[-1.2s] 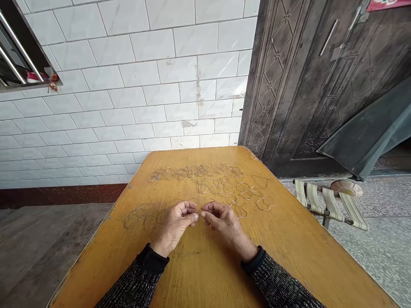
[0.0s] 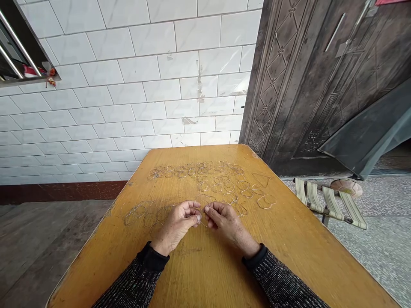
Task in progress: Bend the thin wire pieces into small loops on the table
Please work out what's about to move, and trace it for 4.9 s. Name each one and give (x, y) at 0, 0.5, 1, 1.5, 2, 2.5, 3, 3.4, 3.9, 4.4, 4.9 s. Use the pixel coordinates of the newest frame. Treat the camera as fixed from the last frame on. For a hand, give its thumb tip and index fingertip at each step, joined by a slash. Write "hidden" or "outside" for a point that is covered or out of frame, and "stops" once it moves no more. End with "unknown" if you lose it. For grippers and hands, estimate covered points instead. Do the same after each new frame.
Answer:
thin wire piece: (203, 211) (207, 214) (207, 215) (207, 214) (202, 211) (221, 198) (215, 207) (212, 205) (212, 205) (212, 205) hidden
thin wire piece: hidden hidden hidden hidden hidden hidden hidden hidden (174, 213) (177, 214) (178, 205)
left hand: (203, 216)/(201, 209) (204, 214)/(205, 218) (204, 214)/(205, 223) (203, 213)/(204, 221) (198, 209)/(195, 211) (196, 207)/(196, 206) (196, 210)/(196, 208) (196, 210)/(197, 209) (167, 194)/(169, 194) (177, 217)/(176, 221) (177, 203)/(175, 210)
right hand: (204, 206)/(208, 220) (208, 205)/(212, 216) (207, 207)/(211, 217) (206, 205)/(212, 216) (205, 205)/(206, 218) (225, 191)/(225, 199) (224, 209)/(218, 210) (223, 208)/(218, 206) (218, 205)/(217, 208) (214, 209)/(213, 215) (208, 213)/(206, 217)

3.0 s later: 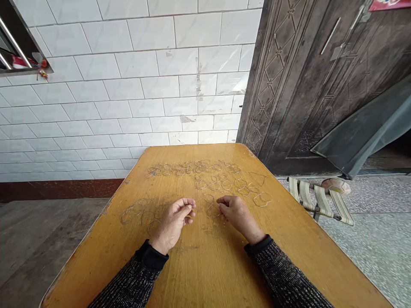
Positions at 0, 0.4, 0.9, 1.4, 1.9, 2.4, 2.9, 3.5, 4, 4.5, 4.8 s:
thin wire piece: hidden hidden (172, 210) (175, 212) (177, 203) (194, 206) (200, 217) (203, 212) (209, 212) (205, 203) (203, 203)
left hand: (194, 207)/(194, 206) (194, 208)/(195, 207) (165, 192)/(167, 192) (175, 215)/(174, 219) (175, 201)/(173, 208) (194, 207)/(192, 216) (198, 211)/(198, 215) (191, 205)/(188, 205) (205, 219)/(204, 218) (190, 202)/(189, 203) (192, 201)/(187, 202)
right hand: (222, 206)/(215, 207) (221, 206)/(216, 204) (216, 203)/(214, 205) (211, 207)/(211, 213) (206, 211)/(203, 214) (201, 213)/(200, 218) (210, 209)/(202, 204) (213, 197)/(211, 205) (212, 204)/(210, 203) (213, 196)/(214, 200) (210, 200)/(211, 204)

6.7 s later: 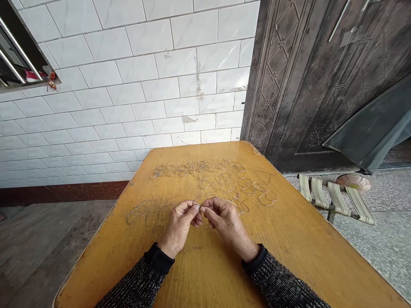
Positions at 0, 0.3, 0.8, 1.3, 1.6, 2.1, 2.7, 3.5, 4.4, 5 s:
thin wire piece: (201, 210) (201, 210) (207, 219) (209, 230) (210, 232) (205, 237) (203, 237) (189, 197) (195, 197) (200, 206)
left hand: (200, 205)/(200, 211) (196, 204)/(194, 208) (205, 215)/(204, 220) (208, 224)/(206, 230) (209, 228)/(207, 233) (206, 232)/(203, 240) (205, 231)/(204, 236) (198, 204)/(196, 204) (199, 207)/(197, 207) (200, 210)/(198, 211)
right hand: (202, 207)/(202, 213) (209, 199)/(207, 191) (210, 207)/(206, 206) (216, 196)/(210, 194) (215, 198)/(207, 197) (207, 206)/(204, 215) (207, 211)/(208, 219) (213, 196)/(208, 199) (209, 202)/(207, 199) (209, 212)/(201, 212)

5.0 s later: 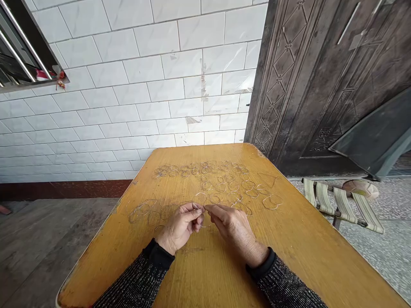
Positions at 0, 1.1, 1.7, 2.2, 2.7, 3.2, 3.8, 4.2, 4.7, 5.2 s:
thin wire piece: (203, 207) (201, 209) (189, 196) (200, 209) (211, 227) (210, 232) (210, 229) (209, 229) (210, 230) (213, 228)
left hand: (203, 211)/(201, 212) (204, 208)/(203, 218) (195, 202)/(196, 209) (198, 205)/(197, 211) (211, 221)/(211, 231) (213, 230)/(208, 237) (213, 226)/(207, 232) (211, 229)/(205, 236) (214, 231)/(206, 237) (217, 233)/(212, 231)
right hand: (212, 214)/(204, 213) (214, 213)/(206, 212) (204, 214)/(203, 206) (205, 214)/(205, 216) (212, 208)/(210, 213) (214, 210)/(214, 218) (214, 211)/(211, 215) (213, 212)/(211, 219) (212, 209)/(212, 218) (217, 205)/(211, 208)

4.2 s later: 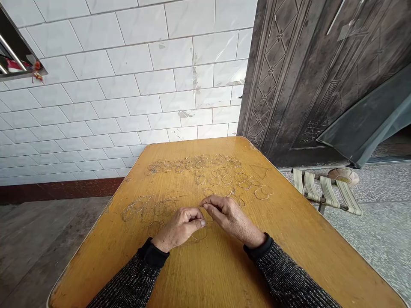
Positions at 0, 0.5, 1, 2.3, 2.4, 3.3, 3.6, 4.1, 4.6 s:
thin wire piece: (202, 222) (203, 223) (206, 222) (205, 219) (205, 219) (205, 218) (204, 218) (205, 214) (198, 206)
left hand: (205, 223)/(199, 230) (208, 224)/(200, 231) (210, 226)/(206, 225) (207, 229)/(203, 228) (207, 228)/(203, 228) (206, 227)/(204, 228) (207, 225)/(203, 229) (208, 222)/(205, 225) (199, 205)/(196, 209)
right hand: (206, 206)/(204, 213) (205, 203)/(205, 212) (209, 199)/(204, 202) (208, 210)/(210, 217) (208, 210)/(210, 218) (208, 213)/(213, 221) (204, 209)/(207, 214) (206, 197)/(207, 204) (196, 209)/(201, 210)

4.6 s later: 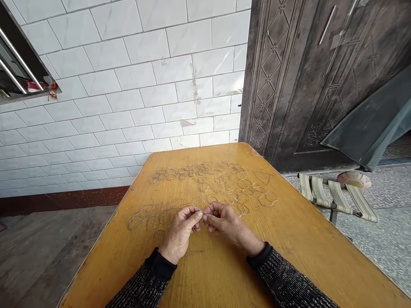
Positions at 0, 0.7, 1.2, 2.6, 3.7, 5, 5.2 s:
left hand: (203, 213)/(201, 217) (200, 211)/(198, 214) (202, 213)/(198, 214) (201, 213)/(198, 215) (197, 211)/(193, 211) (205, 216)/(205, 219) (206, 217)/(204, 219)
right hand: (201, 216)/(205, 218) (205, 215)/(208, 219) (209, 205)/(213, 215) (205, 209)/(208, 218) (199, 222)/(202, 221) (202, 218)/(206, 225) (202, 215)/(204, 222)

